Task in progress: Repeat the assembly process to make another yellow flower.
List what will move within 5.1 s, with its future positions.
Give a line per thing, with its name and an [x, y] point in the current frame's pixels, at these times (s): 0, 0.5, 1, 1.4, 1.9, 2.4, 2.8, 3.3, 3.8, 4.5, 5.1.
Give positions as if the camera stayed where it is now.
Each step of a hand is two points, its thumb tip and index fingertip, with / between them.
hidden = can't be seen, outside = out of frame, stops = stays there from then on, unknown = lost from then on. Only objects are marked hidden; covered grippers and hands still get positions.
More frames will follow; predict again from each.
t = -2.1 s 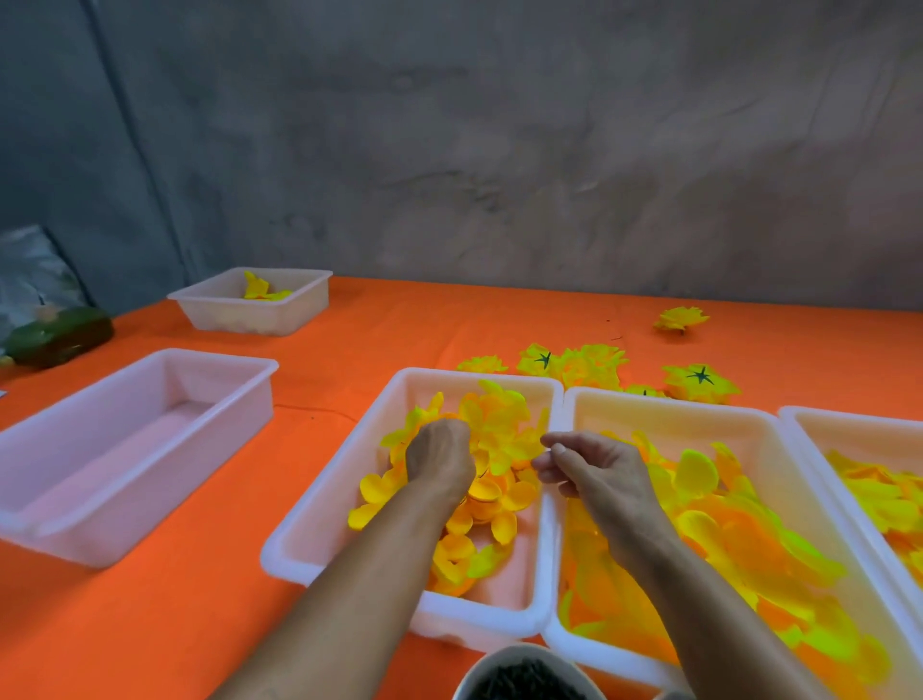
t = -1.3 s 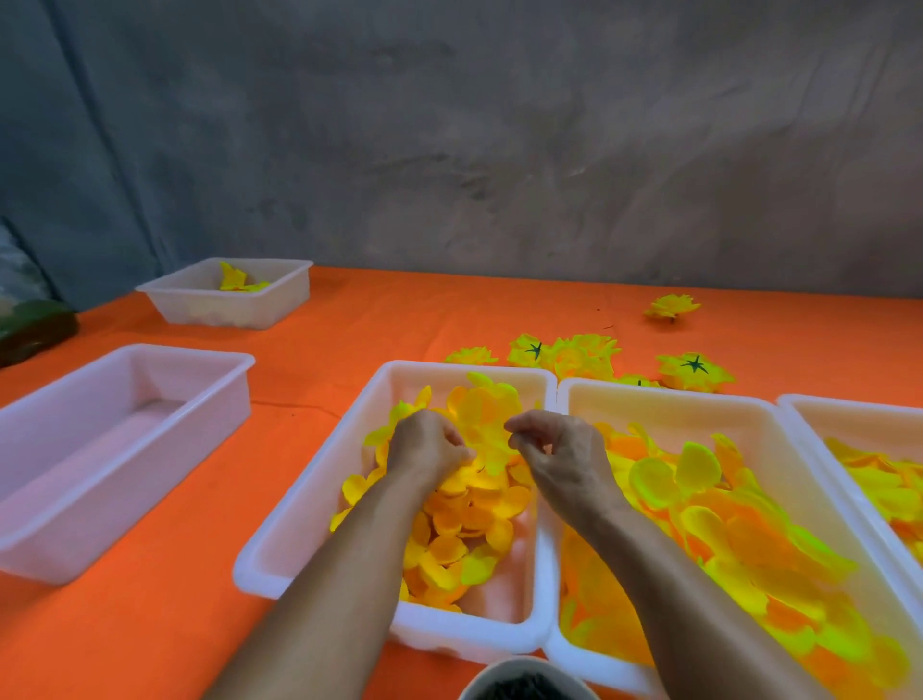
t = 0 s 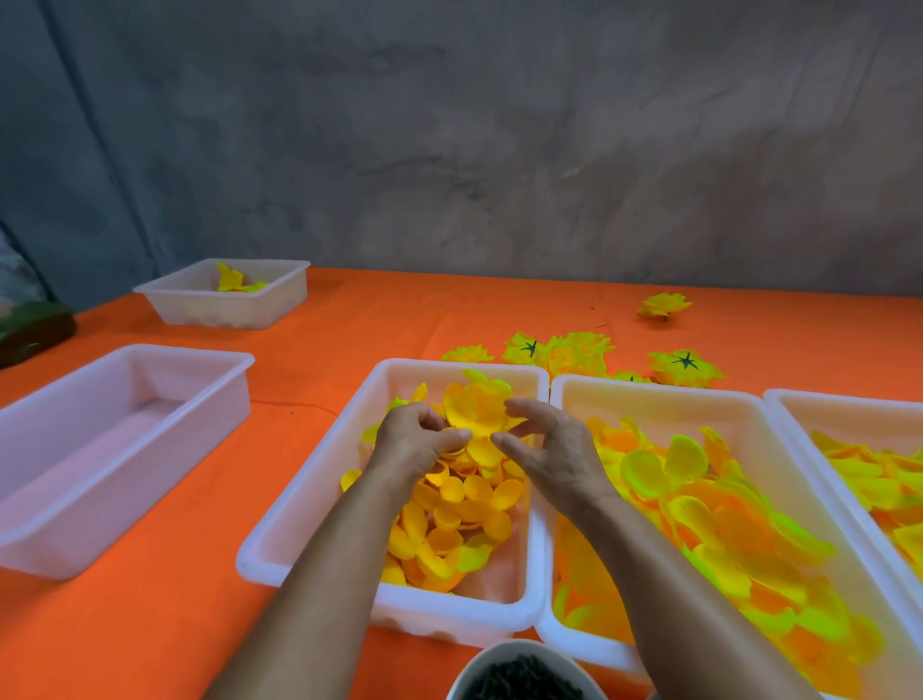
small yellow fabric petal layer: [476, 424] [496, 424] [482, 425] [474, 424] [488, 423] [480, 418] [456, 431] [462, 462] [483, 453] [484, 460] [502, 449]
left hand: [471, 434]/[448, 433] [492, 408]/[493, 406] [485, 400]/[488, 401] [485, 398]/[478, 400] [501, 421]/[484, 401] [468, 389]/[483, 393] [448, 392]/[467, 407] [472, 435]/[467, 405] [496, 434]/[487, 448] [488, 436]/[490, 430] [420, 470]/[422, 452]
right hand: [492, 433]/[501, 401] [524, 426]/[511, 415] [516, 414]/[501, 412] [497, 438]/[490, 423] [508, 418]/[511, 421] [490, 420]/[495, 395] [468, 451]/[463, 449] [465, 466]/[463, 474] [493, 433]/[491, 430] [503, 419]/[503, 419] [526, 449]/[511, 451]

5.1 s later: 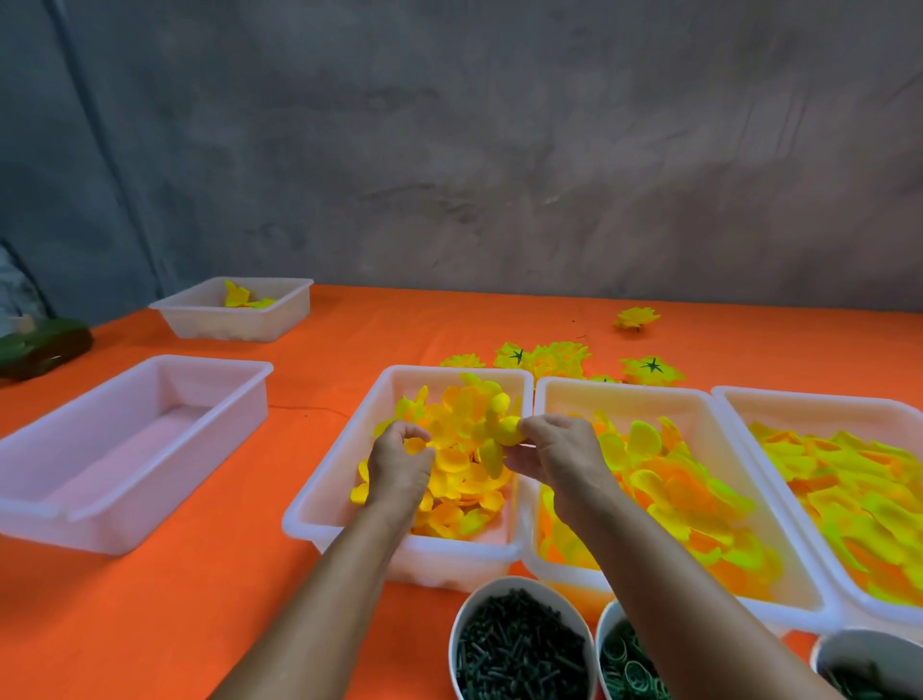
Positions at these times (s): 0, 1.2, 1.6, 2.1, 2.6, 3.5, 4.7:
small yellow fabric petal layer: [495, 432] [483, 437] [478, 433] [493, 444] [492, 432] [492, 443] [507, 449]
left hand: [427, 453]/[429, 438] [474, 416]/[484, 427] [469, 408]/[481, 409] [502, 410]/[497, 416] [479, 392]/[477, 410] [510, 425]/[481, 430] [483, 426]/[494, 436]
right hand: [514, 431]/[502, 433] [494, 415]/[492, 427] [484, 412]/[477, 417] [494, 417]/[504, 424] [496, 402]/[495, 425] [514, 426]/[515, 451] [497, 429]/[496, 435]

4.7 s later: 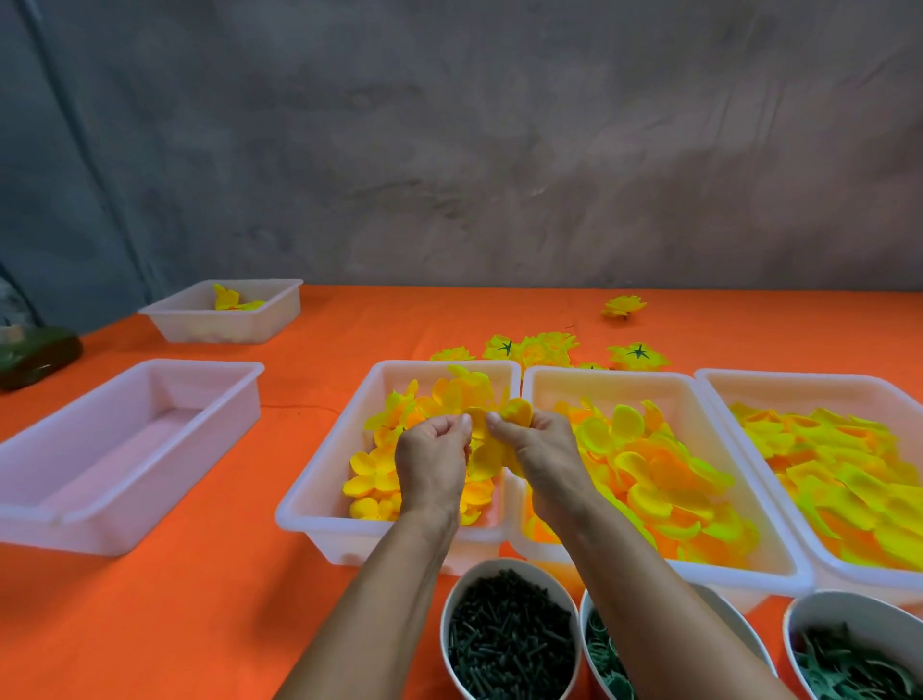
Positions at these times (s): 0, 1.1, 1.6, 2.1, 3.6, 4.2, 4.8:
small yellow fabric petal layer: [492, 436] [495, 443] [494, 407] [500, 423] [490, 439] [483, 452] [469, 448]
left hand: [468, 414]/[479, 423] [459, 427]/[465, 444] [480, 415]/[475, 424] [471, 423]/[476, 430] [468, 420]/[467, 418] [479, 418]/[479, 415] [459, 430]/[451, 424]
right hand: [482, 416]/[480, 422] [477, 422]/[496, 430] [475, 418]/[484, 412] [475, 419]/[487, 420] [488, 414]/[503, 407] [472, 422]/[478, 426] [474, 438]/[486, 437]

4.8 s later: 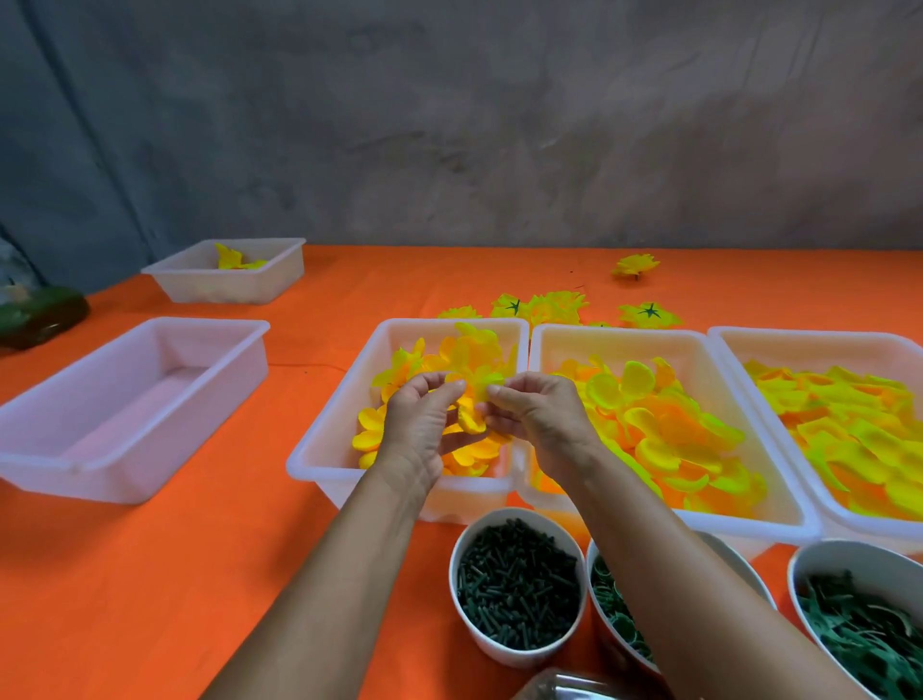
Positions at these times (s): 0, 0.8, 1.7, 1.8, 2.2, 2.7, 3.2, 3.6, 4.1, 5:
small yellow fabric petal layer: [477, 401] [478, 392] [483, 400] [482, 401] [481, 384] [478, 386] [473, 392] [473, 400] [467, 421] hidden
left hand: [468, 384]/[459, 378] [465, 391]/[457, 384] [455, 387]/[457, 378] [448, 383]/[452, 373] [420, 393]/[409, 387] [428, 351]/[431, 376] [461, 386]/[452, 382] [456, 392]/[443, 389] [452, 416]/[444, 407] [556, 363]/[552, 351]
right hand: [482, 392]/[495, 390] [479, 386]/[485, 390] [467, 402]/[477, 386] [472, 404]/[479, 390] [479, 393]/[488, 377] [476, 387]/[496, 380] [480, 380]/[497, 377] [490, 388]/[500, 388] [599, 357]/[595, 343] [621, 392]/[631, 371]

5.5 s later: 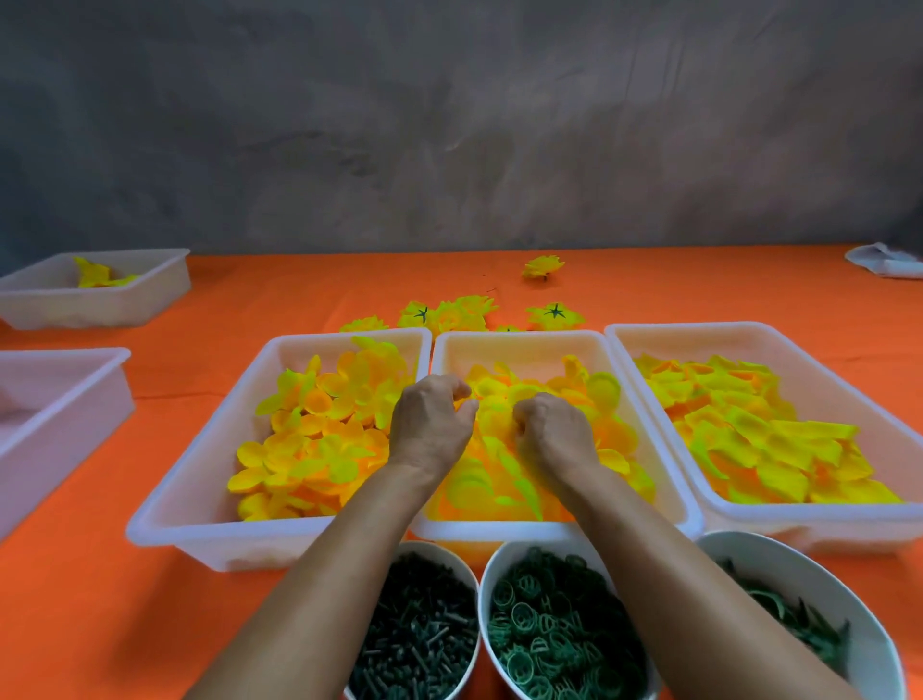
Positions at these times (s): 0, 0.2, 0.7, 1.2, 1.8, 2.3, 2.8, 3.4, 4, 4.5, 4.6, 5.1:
rounded yellow-green petal layer: hidden [502, 392] [497, 390] [492, 386] [460, 385] [478, 394] [498, 399] [519, 400] [566, 336] [514, 394] [516, 400] [481, 397]
rounded yellow-green petal layer: hidden hidden hidden [529, 377] [575, 368] hidden hidden hidden hidden hidden hidden hidden
left hand: [472, 391]/[465, 382] [473, 381]/[467, 381] [501, 382]/[492, 381] [472, 380]/[473, 356] [446, 365]/[439, 344] [465, 375]/[459, 352] [478, 393]/[469, 364] [483, 403]/[477, 352] [469, 384]/[469, 363] [481, 360]/[487, 355] [482, 349]/[492, 358] [485, 416]/[468, 381]
right hand: [521, 419]/[522, 421] [512, 393]/[519, 399] [490, 391]/[504, 394] [517, 369]/[510, 360] [581, 364]/[566, 344] [499, 389]/[500, 388] [516, 378]/[524, 378] [536, 360]/[532, 363] [557, 326]/[567, 315] [510, 385]/[518, 383] [516, 390]/[526, 388] [558, 407]/[553, 382]

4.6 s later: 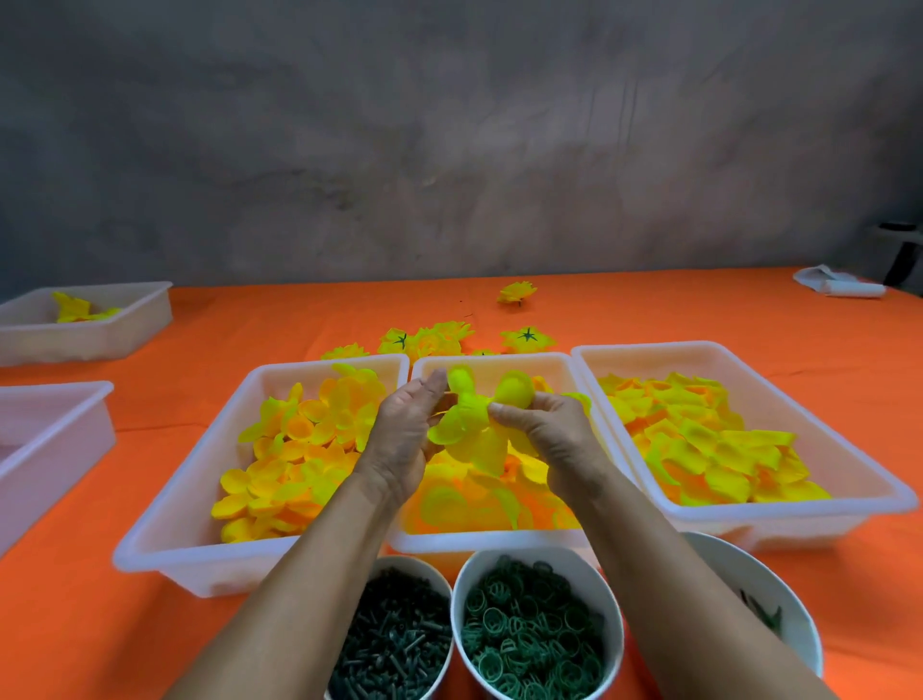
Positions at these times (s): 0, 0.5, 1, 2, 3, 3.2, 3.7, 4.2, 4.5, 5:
rounded yellow-green petal layer: [485, 419] [455, 418] hidden hidden hidden hidden hidden hidden hidden hidden
pointed yellow fabric petal layer: hidden hidden hidden hidden [646, 403] [637, 409] [631, 431] [636, 419] [645, 403] [627, 388]
left hand: [453, 373]/[463, 381] [459, 435]/[443, 403] [536, 395]/[518, 370] [652, 408]/[647, 399] [630, 385]/[636, 383] [624, 369]/[629, 381] [618, 379]/[628, 389] [626, 376]/[634, 381] [638, 397]/[623, 367] [624, 383]/[606, 360]
right hand: [485, 409]/[493, 407] [525, 424]/[520, 402] [590, 409]/[583, 405] [716, 393]/[723, 413] [647, 391]/[652, 390] [641, 391]/[649, 386] [629, 396]/[629, 401] [650, 381]/[643, 383] [657, 372]/[646, 373] [646, 385]/[650, 381]

